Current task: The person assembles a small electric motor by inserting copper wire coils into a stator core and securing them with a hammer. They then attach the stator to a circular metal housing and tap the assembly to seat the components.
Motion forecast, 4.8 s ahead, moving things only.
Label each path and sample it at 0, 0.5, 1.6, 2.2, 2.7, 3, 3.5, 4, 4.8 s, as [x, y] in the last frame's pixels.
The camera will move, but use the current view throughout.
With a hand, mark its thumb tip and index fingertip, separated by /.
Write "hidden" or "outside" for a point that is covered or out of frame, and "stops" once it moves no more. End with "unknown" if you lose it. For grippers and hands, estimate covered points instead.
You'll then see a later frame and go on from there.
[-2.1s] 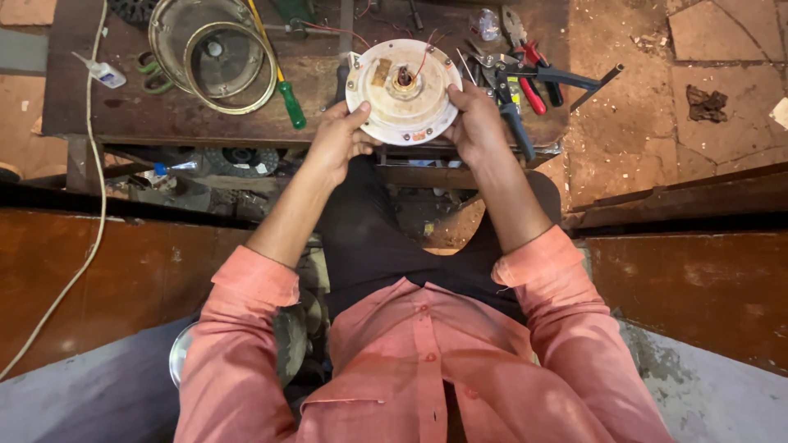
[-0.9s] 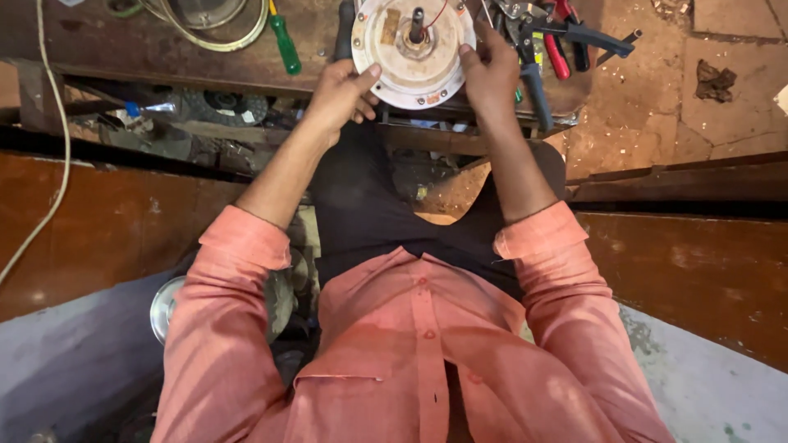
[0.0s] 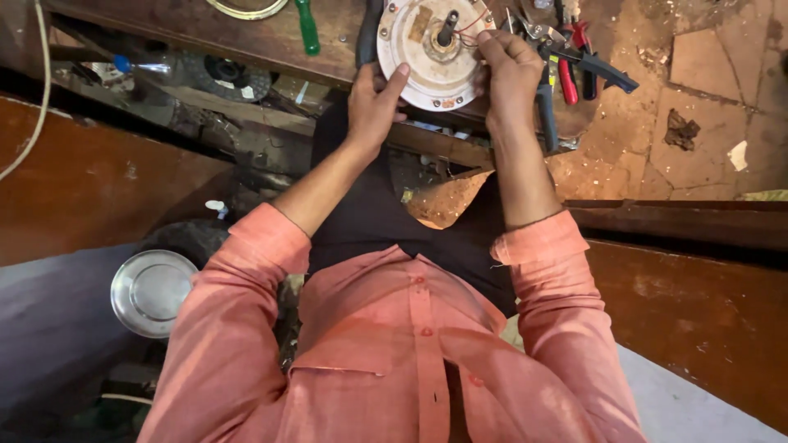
white round motor housing with stator and shaft: [437, 49] [442, 49] [441, 41] [449, 136] [443, 227] [440, 235] [436, 240] [431, 229] [439, 226]
left hand: [405, 68]/[395, 69] [405, 56]/[411, 62] [423, 32]/[429, 21] [419, 150]/[425, 118] [421, 245]/[430, 216] [420, 255]/[426, 223] [415, 250]/[423, 224] [407, 230]/[418, 213] [416, 239]/[423, 215]
right hand: [486, 35]/[481, 38] [509, 31]/[519, 24] [478, 34]/[472, 40] [486, 148]/[476, 114] [479, 234]/[474, 198] [474, 239]/[469, 207] [473, 241]/[472, 216] [458, 246]/[459, 220] [470, 253]/[471, 211]

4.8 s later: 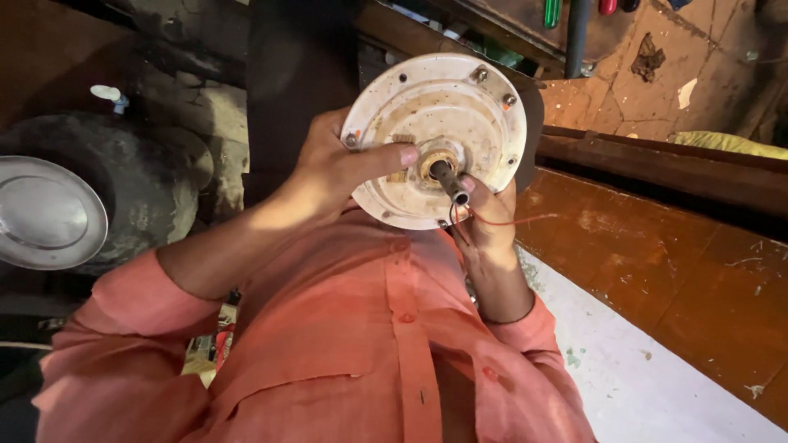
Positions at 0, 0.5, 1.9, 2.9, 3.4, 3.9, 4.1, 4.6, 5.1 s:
white round motor housing with stator and shaft: [433, 140] [435, 142] [433, 142] [440, 149] [451, 131] [396, 98] [395, 104] [389, 99] [389, 100]
left hand: [408, 156]/[416, 122] [411, 162]/[422, 126] [412, 155]/[421, 121] [419, 147]/[406, 96] [413, 133]/[378, 58] [357, 65]/[424, 60] [373, 66]/[431, 79] [367, 59]/[420, 71] [356, 55]/[418, 74]
right hand: [465, 180]/[467, 124] [477, 165]/[468, 115] [472, 170]/[467, 125] [550, 148]/[492, 104] [507, 154]/[503, 109] [419, 194]/[478, 96] [394, 175]/[485, 72] [380, 160]/[392, 80] [459, 75]/[468, 67]

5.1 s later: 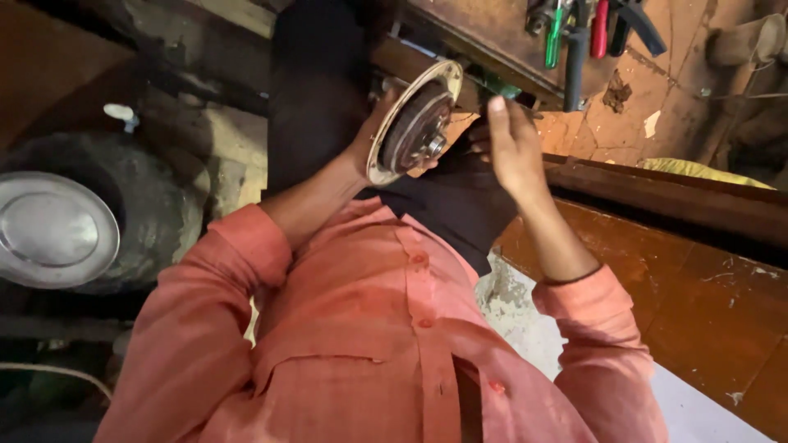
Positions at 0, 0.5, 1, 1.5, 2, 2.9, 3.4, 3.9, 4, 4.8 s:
white round motor housing with stator and shaft: [415, 123] [418, 121] [417, 122] [416, 123] [412, 120] [432, 104] [427, 88] stops
left hand: [389, 83]/[442, 102] [391, 84]/[440, 96] [393, 85]/[444, 101] [404, 94]/[446, 109] [415, 101]/[448, 113] [435, 94]/[471, 102] [428, 80]/[461, 81] [429, 80]/[466, 86] [430, 80]/[468, 87] [410, 65]/[455, 74]
right hand: [485, 104]/[486, 96] [432, 157]/[449, 128] [432, 159]/[449, 132] [428, 157]/[451, 144] [425, 161]/[449, 138] [440, 133]/[467, 106] [434, 108]/[459, 80] [433, 108]/[458, 79] [431, 108]/[456, 78] [494, 60]/[492, 30]

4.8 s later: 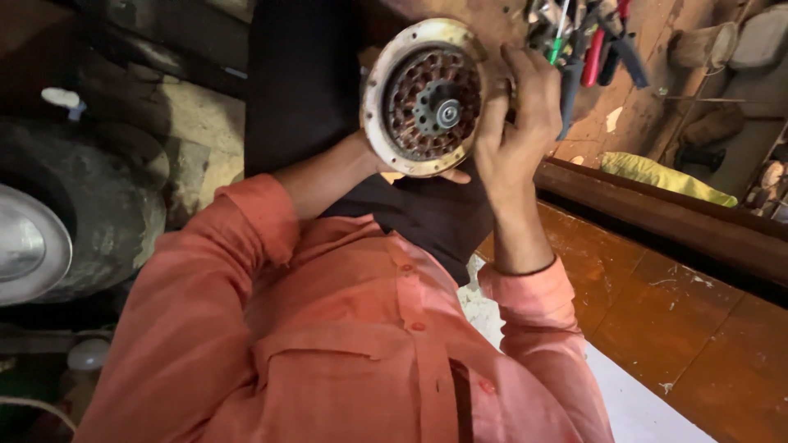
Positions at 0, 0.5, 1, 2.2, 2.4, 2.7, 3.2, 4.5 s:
white round motor housing with stator and shaft: [425, 98] [436, 94] [429, 88] [421, 97] [408, 114] [410, 133] [407, 146] [408, 146]
hammer with wooden handle: hidden hidden hidden outside [529, 4] [554, 63] stops
left hand: [415, 70]/[462, 88] [433, 67]/[491, 95] [419, 46]/[486, 75] [422, 72]/[474, 93] [404, 83]/[451, 93] [383, 99]/[424, 98] [389, 120]/[416, 92] [400, 114]/[436, 124]
right hand: [508, 84]/[511, 53] [601, 79]/[614, 50] outside [544, 42]/outside [524, 62]/[549, 26] [435, 176]/[453, 137] [423, 174]/[434, 156] [432, 173]/[424, 163]

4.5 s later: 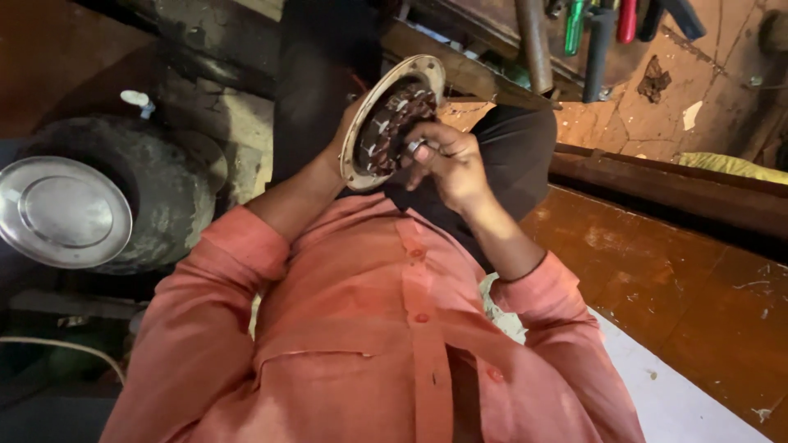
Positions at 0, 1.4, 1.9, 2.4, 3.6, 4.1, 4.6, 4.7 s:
white round motor housing with stator and shaft: [393, 123] [385, 113] [380, 109] [378, 110] [384, 107] [385, 112] [388, 127] [387, 129]
left hand: [384, 92]/[422, 100] [372, 85]/[416, 95] [371, 76]/[413, 82] [377, 76]/[415, 81] [377, 81]/[417, 80] [389, 90]/[413, 92] [403, 125]/[417, 131] [402, 123]/[416, 129]
right hand: [418, 149]/[410, 139] [416, 146]/[411, 117] [473, 98]/[482, 81] [473, 78]/[481, 59] [475, 116]/[487, 98] [422, 135]/[404, 118] [414, 147]/[403, 139] [415, 147]/[404, 140]

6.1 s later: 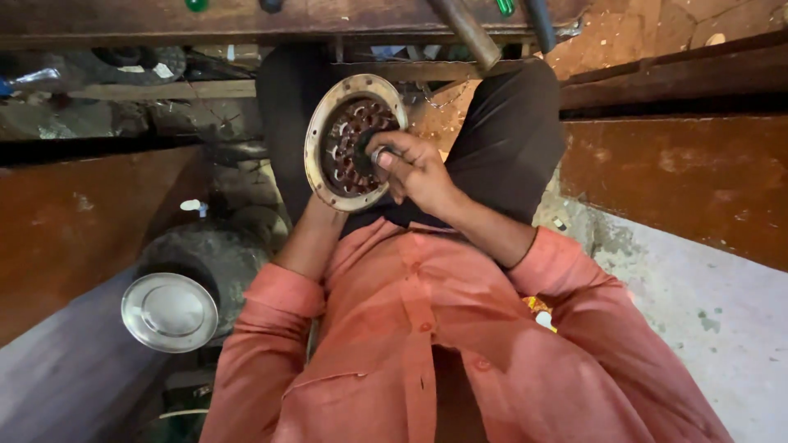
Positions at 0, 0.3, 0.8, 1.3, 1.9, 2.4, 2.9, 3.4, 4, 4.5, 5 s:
white round motor housing with stator and shaft: [356, 143] [349, 140] [348, 139] [351, 143] [353, 138] [341, 138] [343, 138] [345, 140] [344, 143] [340, 149] [348, 149]
left hand: [355, 126]/[374, 121] [346, 126]/[365, 119] [348, 126]/[366, 118] [352, 127]/[369, 118] [355, 125]/[373, 114] [356, 118]/[378, 111] [349, 115]/[374, 111] [342, 113]/[368, 111] [342, 116]/[369, 119] [337, 124]/[365, 123] [344, 126]/[372, 123]
right hand: [380, 154]/[368, 149] [374, 154]/[362, 149] [373, 152]/[362, 150] [375, 151]/[365, 148] [377, 161]/[360, 154] [361, 157]/[342, 150] [364, 161]/[352, 167] [372, 158]/[360, 162] [370, 163]/[359, 163] [360, 172]/[346, 173] [368, 169]/[354, 168]

